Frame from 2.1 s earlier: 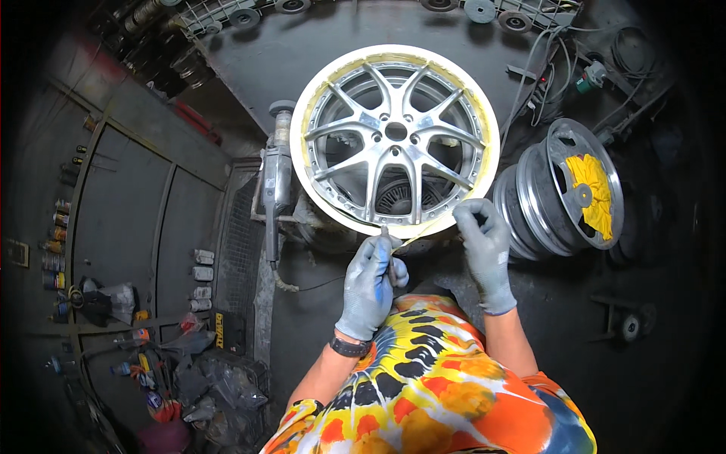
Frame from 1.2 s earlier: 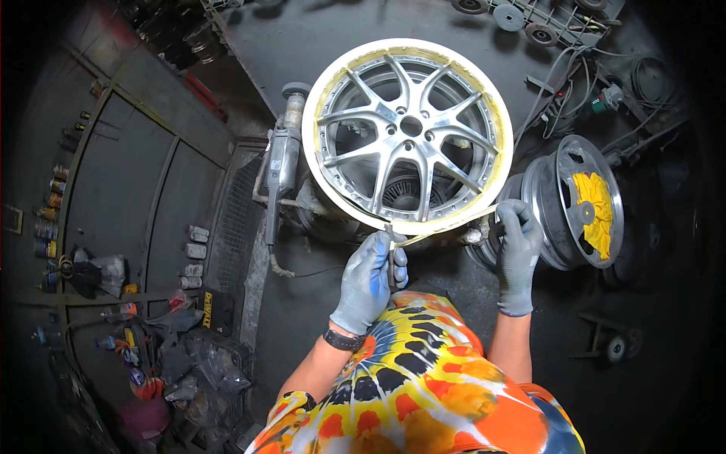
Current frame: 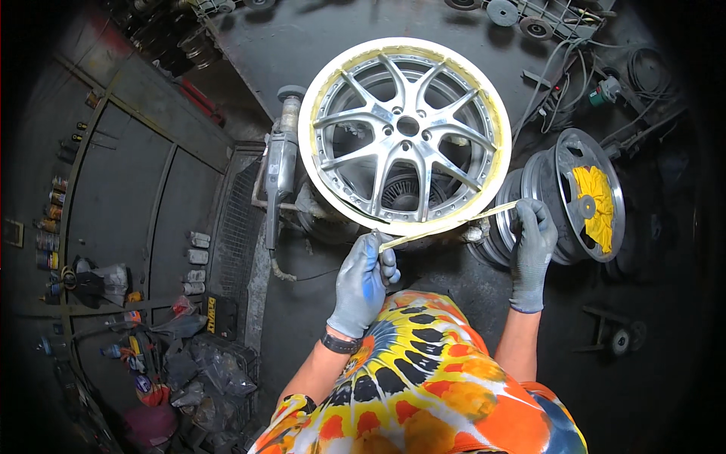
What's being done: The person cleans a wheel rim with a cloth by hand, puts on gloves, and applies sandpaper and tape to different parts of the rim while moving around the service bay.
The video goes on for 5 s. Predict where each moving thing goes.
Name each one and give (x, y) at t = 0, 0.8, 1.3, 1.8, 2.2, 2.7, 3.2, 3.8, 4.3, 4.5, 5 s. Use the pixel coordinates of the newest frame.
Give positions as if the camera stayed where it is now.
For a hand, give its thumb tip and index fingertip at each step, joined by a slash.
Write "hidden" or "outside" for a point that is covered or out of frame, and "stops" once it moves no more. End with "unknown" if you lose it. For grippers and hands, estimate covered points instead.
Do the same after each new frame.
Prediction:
strip of yellow masking tape: (450, 225) (469, 223) (413, 267) hidden hidden hidden hidden (469, 268) (492, 298) hidden hidden
thin flat metal file: (378, 245) (383, 253) (389, 249) (395, 246) (400, 228) (400, 230) (373, 235) (433, 249) (471, 253) (484, 254) (510, 256)
small worn piece of sandpaper: hidden (389, 238) (406, 273) (407, 244) (414, 239) (421, 240) (484, 240) (459, 257) (509, 285) hidden hidden
left hand: (368, 233)/(384, 240) (370, 233)/(387, 235) (402, 247)/(399, 237) (388, 236)/(400, 242) (399, 232)/(403, 236) (399, 230)/(402, 235) (392, 233)/(391, 230) (451, 252)/(449, 251) (462, 251)/(460, 247) (466, 249)/(468, 245) (510, 252)/(507, 253)
right hand: (522, 202)/(518, 203) (550, 206)/(545, 204) (512, 234)/(508, 214) (418, 248)/(420, 254) (427, 245)/(430, 249) (441, 248)/(443, 252) (486, 243)/(485, 250) (474, 271)/(465, 261) (509, 286)/(515, 277) (526, 308)/(526, 307) (606, 288)/(610, 291)

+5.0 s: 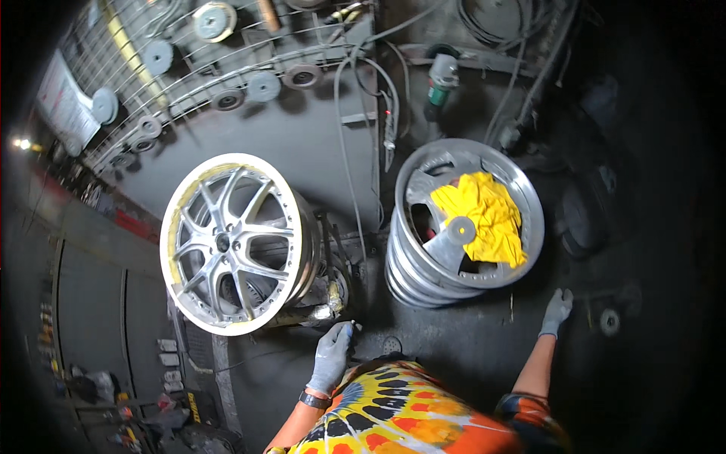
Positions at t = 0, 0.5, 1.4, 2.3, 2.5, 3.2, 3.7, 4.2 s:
left hand: (349, 324)/(356, 323) (333, 316)/(334, 314) (239, 287)/(254, 292) (225, 308)/(229, 299) (231, 264)/(235, 258) (264, 76)/(257, 69) (273, 66)/(264, 60) (269, 70)/(265, 64)
right hand: (560, 287)/(568, 286) (502, 117)/(498, 112) (354, 103)/(360, 106) (276, 37)/(279, 29) (286, 53)/(290, 50) (278, 38)/(277, 25) (277, 37)/(284, 29) (275, 34)/(287, 31)

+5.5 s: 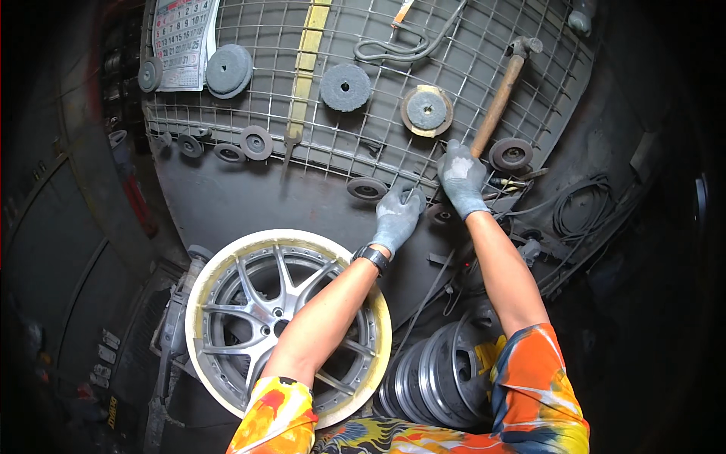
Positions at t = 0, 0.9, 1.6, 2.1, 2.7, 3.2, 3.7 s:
rectangular gray sandpaper sheet: (437, 157) (415, 309) (420, 383) (449, 415) (456, 444) outside outside
left hand: (415, 192)/(410, 183) (385, 301)/(381, 293) (403, 376)/(394, 376) (431, 410)/(426, 407) (436, 438)/(429, 434) outside/(419, 452) outside
right hand: (445, 153)/(451, 151) (431, 311)/(430, 307) (432, 388)/(429, 379) (444, 427)/(453, 396) (456, 452)/(464, 420) outside/(440, 451) outside

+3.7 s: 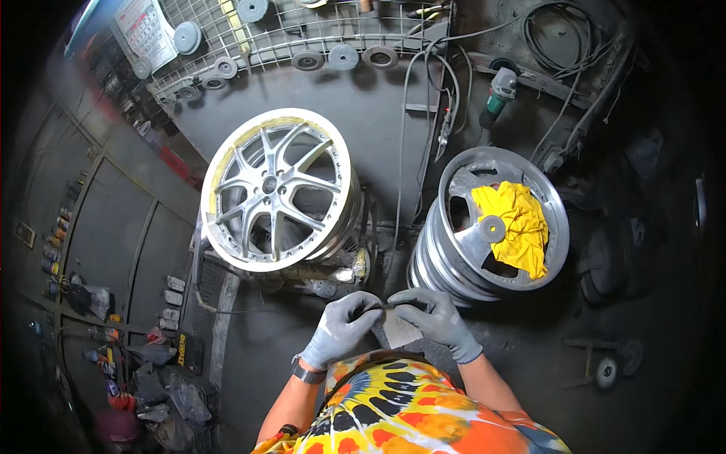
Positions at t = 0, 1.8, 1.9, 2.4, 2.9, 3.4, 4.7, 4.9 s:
thin flat metal file: (383, 306) (382, 298) (383, 297) (395, 293) (396, 292) (397, 292) (391, 293) (386, 290)
rectangular gray sandpaper sheet: (399, 328) (411, 310) stops
left hand: (379, 311)/(379, 304) (372, 297)/(376, 291) (373, 297)/(376, 289) (377, 299)/(378, 291) (380, 299)/(378, 290) (383, 299)/(381, 289) (382, 298)/(387, 287) (380, 303)/(387, 285)
right hand: (401, 309)/(393, 300) (427, 297)/(404, 288) (422, 297)/(400, 288) (410, 294)/(398, 282) (407, 294)/(399, 283) (406, 296)/(400, 286) (410, 307)/(396, 296) (409, 310)/(396, 295)

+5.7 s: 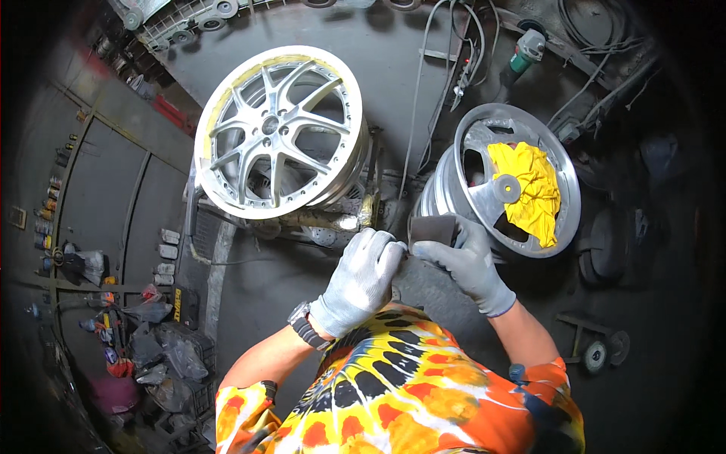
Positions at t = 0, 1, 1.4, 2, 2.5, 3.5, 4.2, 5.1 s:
thin flat metal file: hidden hidden (409, 235) (411, 250) (412, 247) (415, 241) (413, 243) (428, 245)
rectangular gray sandpaper sheet: (432, 232) (418, 237) (419, 253) (427, 253) (425, 231) (420, 250) (425, 253) (439, 250)
left hand: (390, 266)/(398, 249) (385, 258)/(402, 239) (388, 244)/(389, 233) (389, 254)/(398, 241) (391, 260)/(403, 226) (400, 243)/(404, 236) (397, 245)/(402, 247) (392, 272)/(419, 239)
right hand: (419, 247)/(417, 232) (418, 227)/(411, 202) (449, 224)/(445, 201) (428, 259)/(422, 241) (424, 245)/(430, 210) (435, 248)/(434, 230) (447, 265)/(440, 227) (437, 239)/(435, 238)

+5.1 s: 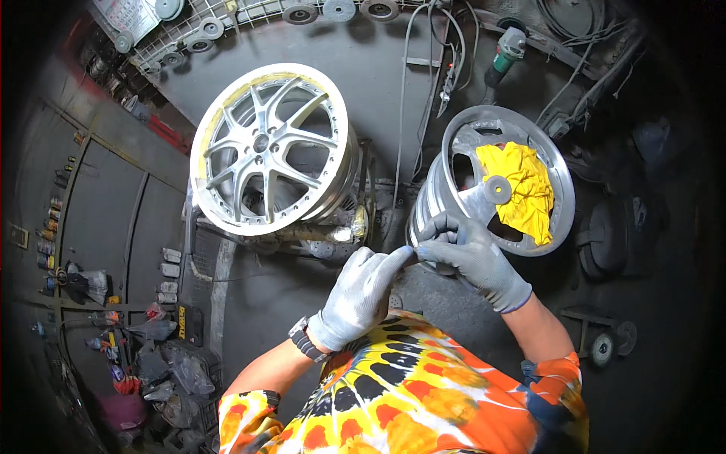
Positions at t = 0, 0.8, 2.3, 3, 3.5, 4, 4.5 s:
thin flat metal file: (415, 252) (411, 273) (351, 200) (412, 191) (428, 190) (521, 177) (527, 176)
rectangular gray sandpaper sheet: (427, 257) (419, 272) (358, 197) (419, 188) (436, 187) (528, 180) (533, 180)
roll of yellow masking tape: hidden hidden hidden (518, 141) (518, 151) (534, 168) (566, 183)
small teal cloth: hidden hidden hidden (501, 141) (488, 146) (516, 174) (536, 176)
left hand: (383, 280)/(406, 246) (397, 280)/(398, 270) (343, 209)/(343, 201) (402, 197)/(402, 187) (419, 195)/(419, 188) (511, 175)/(513, 172) (514, 170)/(522, 162)
right hand: (424, 245)/(422, 245) (411, 280)/(413, 267) (506, 146)/(511, 150) (529, 143)/(525, 141) (528, 151)/(524, 154) (545, 164)/(540, 155) (556, 179)/(566, 167)

